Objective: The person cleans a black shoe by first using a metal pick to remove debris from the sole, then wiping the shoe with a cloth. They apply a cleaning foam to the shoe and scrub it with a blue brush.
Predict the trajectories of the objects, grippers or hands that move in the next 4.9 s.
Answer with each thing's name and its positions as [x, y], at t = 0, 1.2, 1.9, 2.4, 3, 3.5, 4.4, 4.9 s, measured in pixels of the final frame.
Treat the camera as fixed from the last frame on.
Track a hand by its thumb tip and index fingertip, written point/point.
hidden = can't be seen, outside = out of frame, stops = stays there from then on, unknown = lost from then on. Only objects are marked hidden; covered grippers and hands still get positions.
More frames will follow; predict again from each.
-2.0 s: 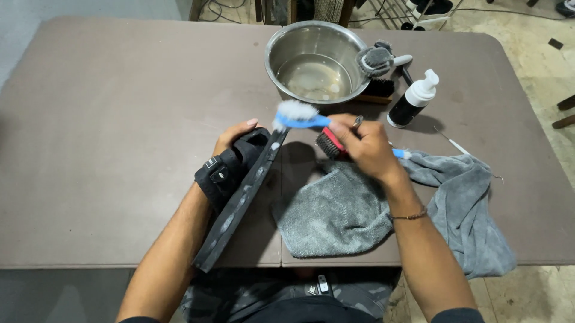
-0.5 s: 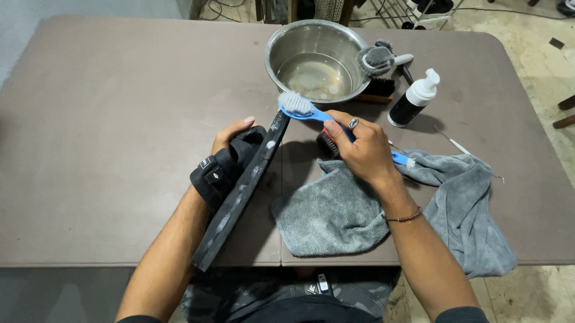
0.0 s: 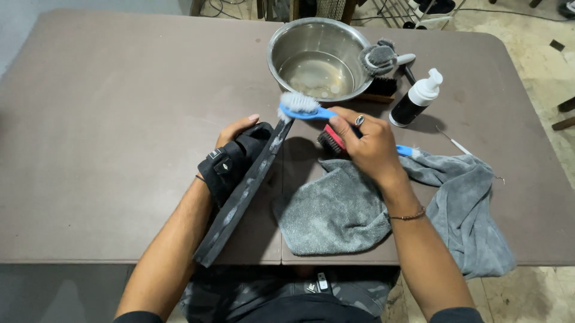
blue brush with white bristles: [334, 117] [309, 151] [342, 118] [343, 117] [333, 125] [333, 129] [338, 116] [330, 127]
right hand: [332, 119]/[325, 115] [308, 150]/[303, 141] [333, 124]/[330, 116] [334, 122]/[331, 116] [326, 129]/[324, 122] [327, 133]/[325, 126] [332, 118]/[330, 114] [320, 129]/[318, 123]

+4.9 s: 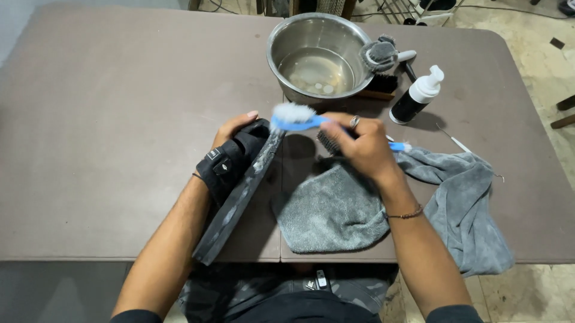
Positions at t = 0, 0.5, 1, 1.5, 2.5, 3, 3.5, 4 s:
blue brush with white bristles: [330, 125] [314, 144] [300, 158] [302, 162] [317, 158] [330, 125] [317, 143] [317, 148]
left hand: [257, 120]/[269, 129] [261, 122]/[270, 133] [260, 120]/[270, 129] [263, 119]/[272, 131] [270, 123]/[279, 131] [264, 124]/[263, 108] [254, 113]/[261, 114] [257, 120]/[254, 106]
right hand: [320, 126]/[318, 121] [305, 144]/[303, 135] [292, 160]/[291, 149] [292, 164]/[290, 154] [304, 161]/[300, 147] [315, 122]/[334, 132] [309, 147]/[317, 142] [306, 155]/[322, 160]

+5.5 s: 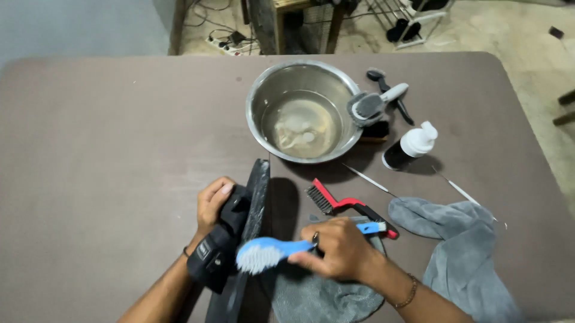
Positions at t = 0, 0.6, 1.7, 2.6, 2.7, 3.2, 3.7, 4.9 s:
black slide sandal: [230, 251] [233, 235] [227, 233] [223, 233] [216, 232] [216, 240] stops
blue brush with white bristles: [302, 247] [320, 208] [289, 245] [333, 186] [338, 184] [321, 187] [327, 188] [329, 188]
left hand: [230, 182]/[232, 196] [239, 162]/[242, 174] [250, 172]/[243, 188] [249, 190]/[236, 195] [246, 190]/[234, 194] [248, 201]/[232, 202] [245, 193]/[234, 203] [246, 193]/[245, 206]
right hand: [291, 255]/[314, 246] [307, 211]/[330, 217] [278, 256]/[302, 247] [332, 184]/[341, 209] [336, 186]/[343, 211] [325, 189]/[328, 212] [325, 186]/[333, 212] [324, 187]/[336, 211]

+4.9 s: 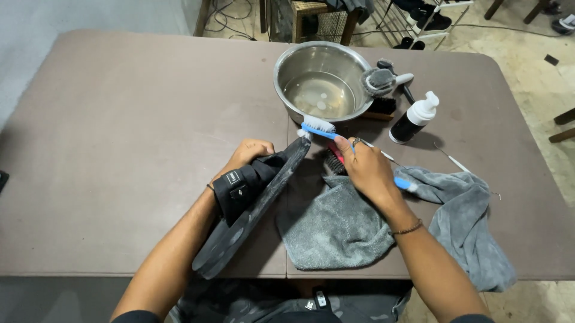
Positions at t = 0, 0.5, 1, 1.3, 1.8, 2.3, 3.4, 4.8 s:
blue brush with white bristles: [342, 141] [344, 141] [339, 143] [341, 144] [344, 141] [344, 146] [346, 144] [332, 159]
right hand: [339, 137]/[348, 163] [339, 138]/[349, 162] [339, 142]/[344, 165] [340, 142]/[346, 166] [342, 137]/[348, 167] [339, 141]/[349, 166] [341, 142]/[349, 163] [322, 166]/[340, 172]

